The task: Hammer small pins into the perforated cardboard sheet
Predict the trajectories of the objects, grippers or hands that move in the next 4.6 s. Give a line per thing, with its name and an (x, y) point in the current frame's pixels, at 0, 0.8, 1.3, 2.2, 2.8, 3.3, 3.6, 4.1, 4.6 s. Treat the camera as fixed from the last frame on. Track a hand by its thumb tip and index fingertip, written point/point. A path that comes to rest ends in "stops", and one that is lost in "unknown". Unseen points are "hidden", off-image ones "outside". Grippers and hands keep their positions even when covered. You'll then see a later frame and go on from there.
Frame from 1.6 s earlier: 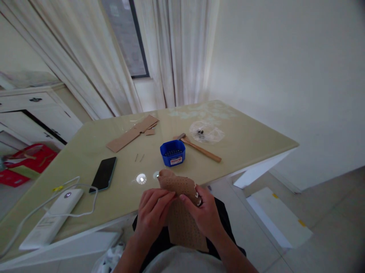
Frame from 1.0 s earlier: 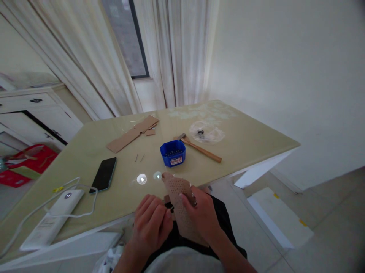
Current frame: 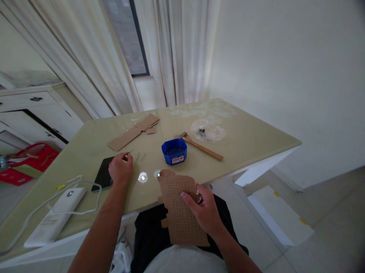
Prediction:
perforated cardboard sheet: (181, 209) (181, 210) (181, 210) (181, 210) (182, 218) (180, 224) (182, 217) (181, 215) (181, 212)
small metal pin: (130, 152) (130, 153) (131, 153) (136, 157) (139, 159) (139, 159) (139, 159) (139, 159) hidden
left hand: (129, 154)/(129, 154) (129, 154)/(128, 154) (129, 154)/(127, 154) (135, 157)/(134, 160) (175, 208)/(176, 205) (171, 208)/(170, 214) (153, 188)/(157, 182) (165, 203)/(169, 206) (134, 152)/(134, 155)

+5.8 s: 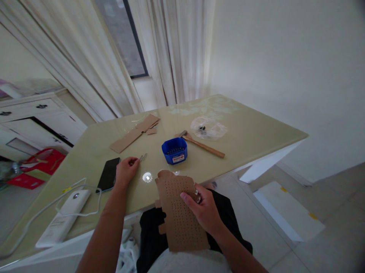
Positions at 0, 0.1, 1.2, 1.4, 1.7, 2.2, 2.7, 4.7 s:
perforated cardboard sheet: (182, 212) (182, 213) (183, 220) (181, 222) (182, 216) (183, 211) (180, 213) (179, 221)

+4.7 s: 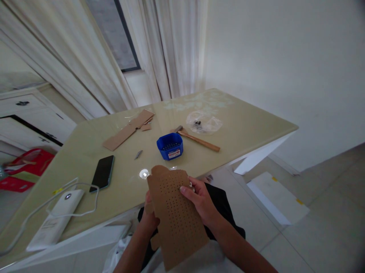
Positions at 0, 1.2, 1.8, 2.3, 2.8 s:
perforated cardboard sheet: (176, 215) (175, 205) (175, 209) stops
left hand: (166, 196)/(167, 184) (134, 152)/(133, 154) (135, 154)/(136, 153) stops
right hand: (181, 188)/(177, 183) (181, 188)/(185, 194) stops

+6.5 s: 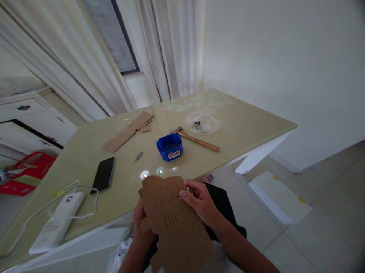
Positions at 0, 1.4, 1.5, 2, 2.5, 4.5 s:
right hand: (180, 192)/(177, 195) (178, 190)/(180, 195) (178, 191)/(181, 196) (178, 191)/(180, 195) (178, 191)/(180, 195) (185, 188)/(183, 184)

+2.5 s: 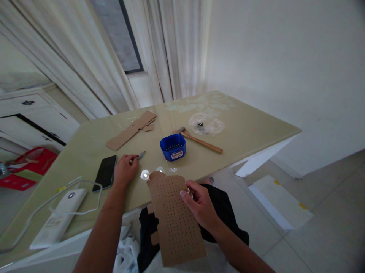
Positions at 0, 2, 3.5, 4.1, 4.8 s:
perforated cardboard sheet: (176, 219) (178, 218) (173, 221) (178, 216) (191, 190)
small metal pin: hidden hidden hidden (178, 197) (138, 135)
right hand: (181, 192)/(183, 196) (188, 188)/(185, 185) (183, 193)/(179, 191) (179, 198)/(179, 199) (196, 172)/(196, 170)

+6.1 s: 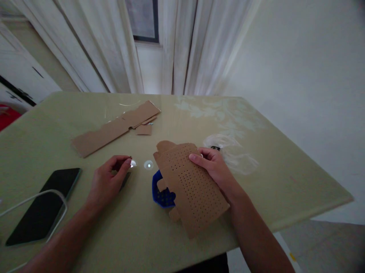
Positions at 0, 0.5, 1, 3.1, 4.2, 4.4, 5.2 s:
perforated cardboard sheet: (189, 186) (189, 196) (184, 190) (180, 190) stops
small metal pin: (132, 159) (132, 160) (131, 160) (130, 161) (166, 162) (169, 164) (169, 163)
left hand: (131, 161)/(130, 160) (131, 161)/(130, 161) (131, 161)/(130, 161) (129, 158)/(127, 158) (165, 160)/(165, 160) (166, 161)/(168, 164) (167, 162)/(170, 163)
right hand: (189, 156)/(192, 161) (189, 156)/(190, 152) (191, 153)/(192, 152) (220, 178)/(222, 164) (203, 169)/(203, 168) stops

